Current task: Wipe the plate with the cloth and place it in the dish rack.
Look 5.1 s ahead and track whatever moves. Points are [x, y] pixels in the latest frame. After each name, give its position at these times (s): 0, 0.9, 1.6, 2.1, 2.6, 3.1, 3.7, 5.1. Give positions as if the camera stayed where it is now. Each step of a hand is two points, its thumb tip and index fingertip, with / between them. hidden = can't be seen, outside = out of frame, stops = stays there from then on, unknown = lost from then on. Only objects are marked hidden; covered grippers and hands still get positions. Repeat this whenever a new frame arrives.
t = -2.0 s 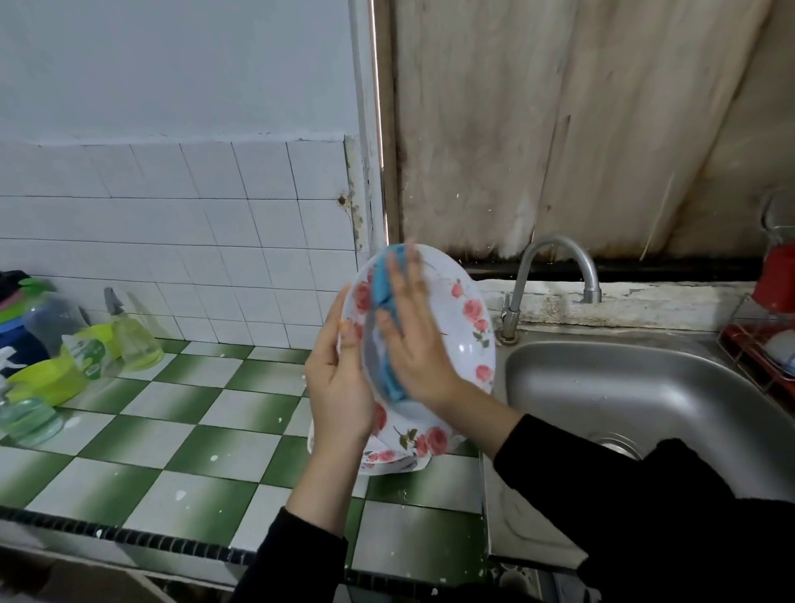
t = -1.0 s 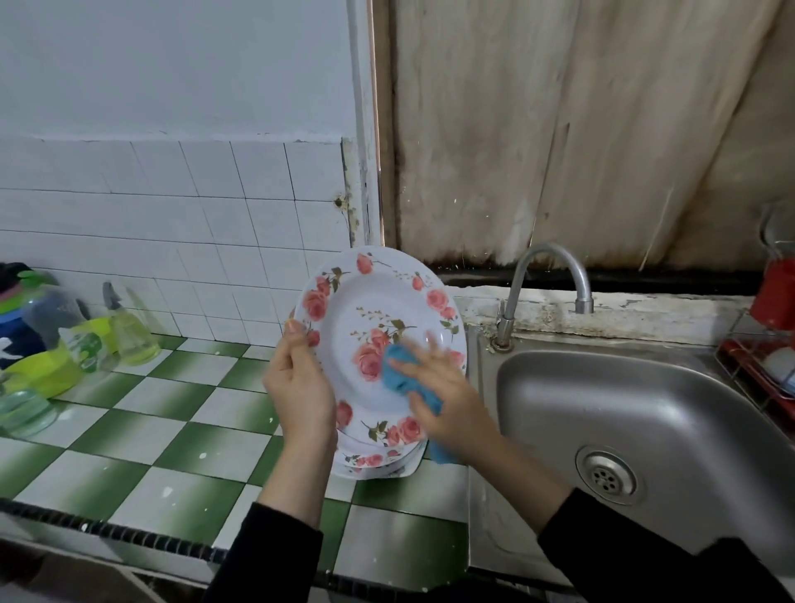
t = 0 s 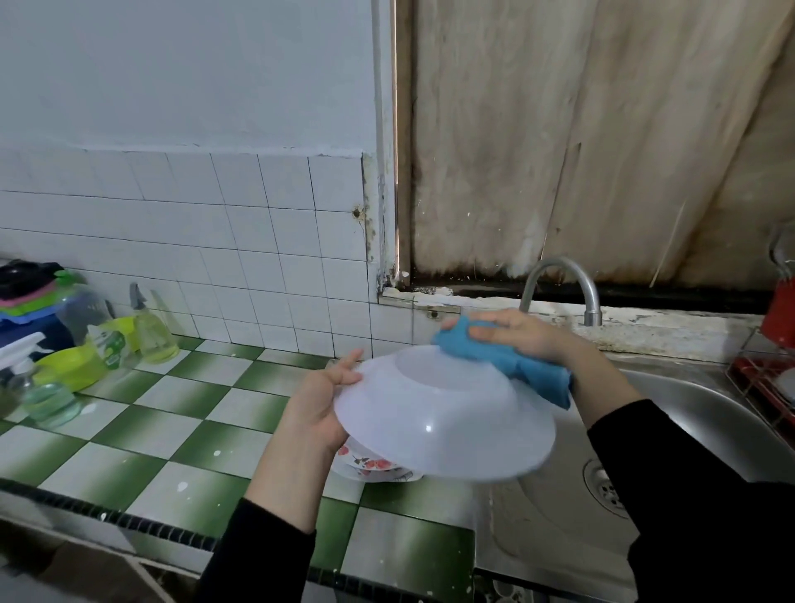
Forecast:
white deep plate with red roses: [443, 413] [416, 414] [437, 336] [596, 332] [738, 345] outside [792, 331] outside
blue cloth: [503, 357] [414, 348] [477, 388] [698, 289] outside outside outside outside
left hand: [363, 388]/[377, 362] [379, 333]/[387, 306] [383, 290]/[387, 267] [609, 265]/[596, 239] [754, 279]/[729, 247] outside [774, 281]/[761, 248] outside
right hand: [458, 329]/[447, 324] [397, 332]/[392, 310] [468, 405]/[461, 377] [687, 262]/[685, 246] outside outside outside outside

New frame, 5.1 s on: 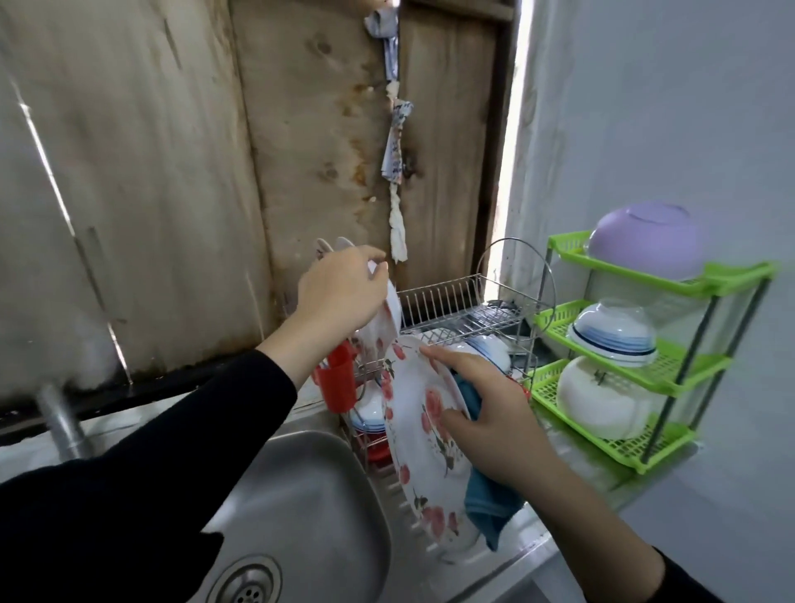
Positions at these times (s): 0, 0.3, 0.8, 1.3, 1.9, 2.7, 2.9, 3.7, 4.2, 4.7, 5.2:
white deep plate with red roses: [429, 441] [453, 371] [434, 272] [410, 277] [390, 292] [391, 285] [391, 285] [391, 285] hidden hidden hidden
blue cloth: [488, 479] [494, 425] [465, 304] [444, 295] [421, 299] [429, 332] [413, 364] [128, 571] outside outside outside
left hand: [384, 259]/[387, 249] [390, 281]/[382, 247] [391, 282]/[378, 242] [393, 283]/[379, 245] [394, 284]/[373, 250] [377, 309]/[354, 262] [350, 346]/[333, 304] outside outside outside outside
right hand: [447, 403]/[424, 345] [466, 352]/[450, 289] [450, 265]/[444, 209] [434, 285]/[431, 237] [409, 305]/[402, 269] [422, 322]/[425, 291] [404, 345]/[405, 314] [105, 546]/[98, 512] outside outside outside

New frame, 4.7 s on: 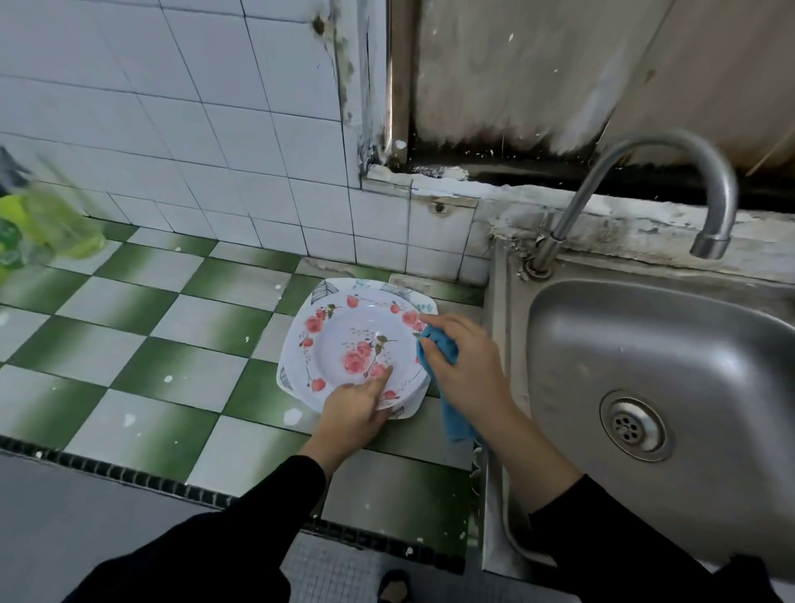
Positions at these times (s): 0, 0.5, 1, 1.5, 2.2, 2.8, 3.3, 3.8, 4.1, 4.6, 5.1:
blue cloth: [445, 377] [450, 376] [468, 370] [409, 339] [421, 273] [474, 320] [602, 336] [660, 279] [498, 275] [625, 272] [437, 326]
white deep plate with red roses: [361, 348] [365, 358] [383, 380] [358, 353] [369, 324] [422, 290] [470, 282] [496, 313] [478, 333] [445, 278] [434, 286]
left hand: [394, 409]/[389, 361] [378, 399]/[400, 379] [361, 388]/[379, 352] [313, 328]/[313, 292] [254, 307]/[241, 258] [285, 277]/[277, 231] [331, 270]/[326, 218] [357, 257]/[368, 203] [367, 265]/[375, 197] [277, 244]/[268, 192] [295, 252]/[269, 187]
right hand: [425, 338]/[419, 317] [431, 332]/[428, 313] [453, 315]/[447, 292] [376, 316]/[388, 276] [421, 222]/[420, 172] [480, 295]/[499, 202] [622, 305]/[641, 284] [679, 224]/[712, 137] [476, 279]/[463, 175] [639, 214]/[664, 138] [460, 341]/[451, 267]

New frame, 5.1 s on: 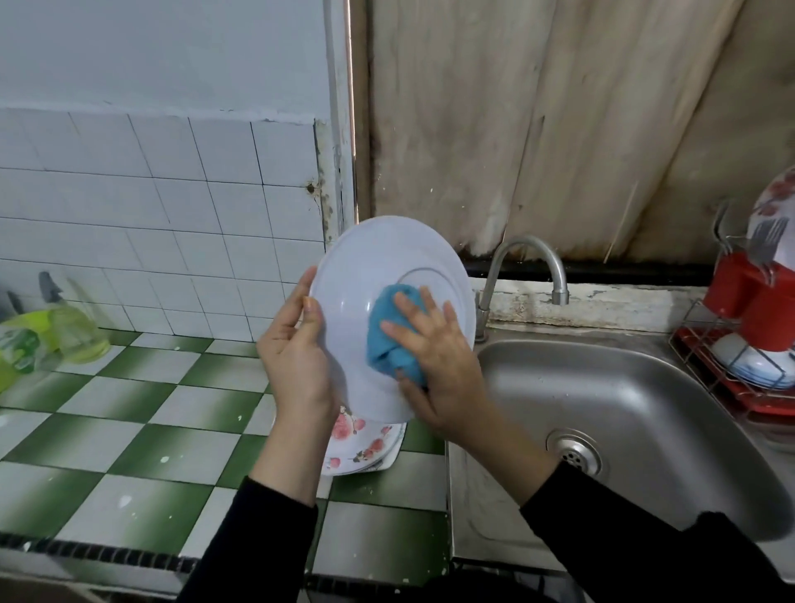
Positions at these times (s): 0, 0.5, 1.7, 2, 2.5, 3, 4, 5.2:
blue cloth: [393, 333] [449, 334] [544, 320] [563, 315] [477, 324] [411, 381] [375, 382] [431, 324]
white deep plate with red roses: [391, 320] [390, 308] [449, 311] [457, 346] [434, 377] [413, 364] [408, 362] [406, 362]
left hand: [315, 298]/[304, 266] [308, 283]/[307, 258] [346, 307]/[384, 311] [365, 331]/[359, 305] [363, 310]/[372, 276] [341, 312]/[351, 278] [335, 308]/[342, 277] [344, 305]/[351, 274]
right hand: [407, 342]/[396, 299] [440, 328]/[454, 281] [562, 271]/[544, 274] [579, 251]/[559, 275] [468, 299]/[480, 275] [417, 389]/[408, 338] [381, 390]/[382, 332] [406, 321]/[430, 272]

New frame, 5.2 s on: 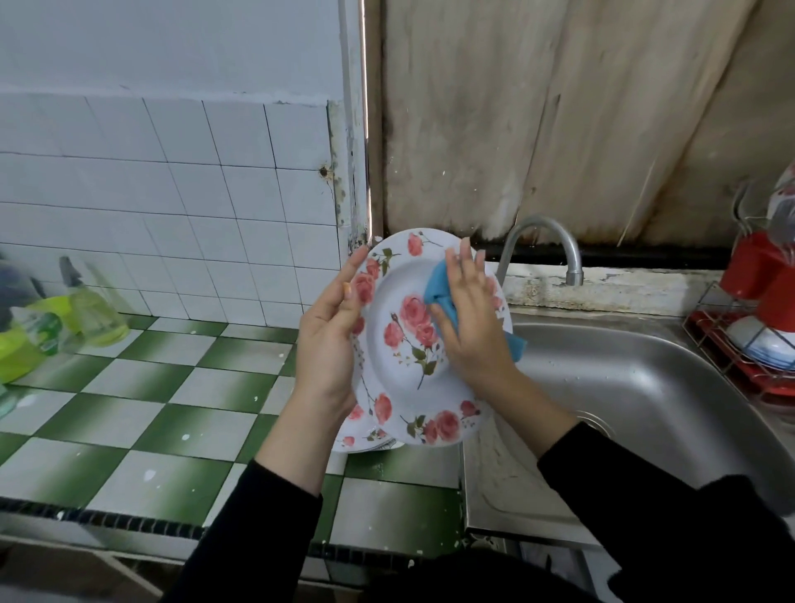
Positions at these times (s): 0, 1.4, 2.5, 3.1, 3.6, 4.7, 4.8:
blue cloth: [447, 302] [474, 283] [439, 336] [617, 337] outside outside outside
white deep plate with red roses: [425, 337] [414, 323] [465, 311] [661, 299] outside [745, 373] [787, 381]
left hand: [364, 281]/[370, 251] [341, 271]/[351, 244] [379, 275]/[380, 247] [579, 253]/[586, 221] outside [660, 364]/[642, 338] [663, 372]/[643, 348]
right hand: [422, 300]/[446, 251] [462, 261]/[488, 217] [446, 349]/[442, 293] [612, 350]/[612, 290] outside outside outside

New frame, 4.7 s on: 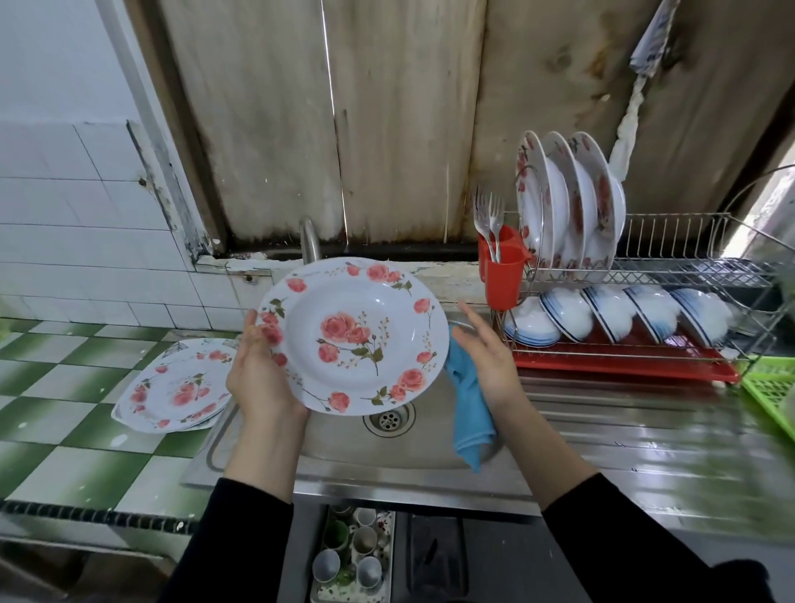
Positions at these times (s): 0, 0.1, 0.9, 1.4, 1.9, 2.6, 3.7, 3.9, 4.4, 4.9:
blue cloth: [468, 400] [467, 411] [592, 434] [740, 345] outside [695, 205] [644, 277] [611, 307] [473, 384] [326, 409]
white deep plate with red roses: [352, 336] [365, 340] [513, 344] [664, 332] [713, 193] [643, 193] [634, 192] [632, 196] [632, 196] hidden
left hand: [264, 329]/[259, 309] [277, 336]/[273, 318] [482, 295]/[472, 266] [584, 238]/[605, 185] [564, 265]/[606, 210] [553, 275]/[589, 236] [539, 289]/[576, 252] [513, 311]/[535, 269] [393, 379]/[395, 335] [246, 405]/[253, 376]
right hand: [450, 337]/[457, 302] [434, 349]/[451, 303] [563, 359]/[580, 288] [700, 344]/[725, 252] [762, 216]/[794, 140] [666, 223]/[683, 174] [637, 263]/[654, 222] [604, 296]/[614, 257] [469, 368]/[470, 333] [312, 396]/[308, 359]

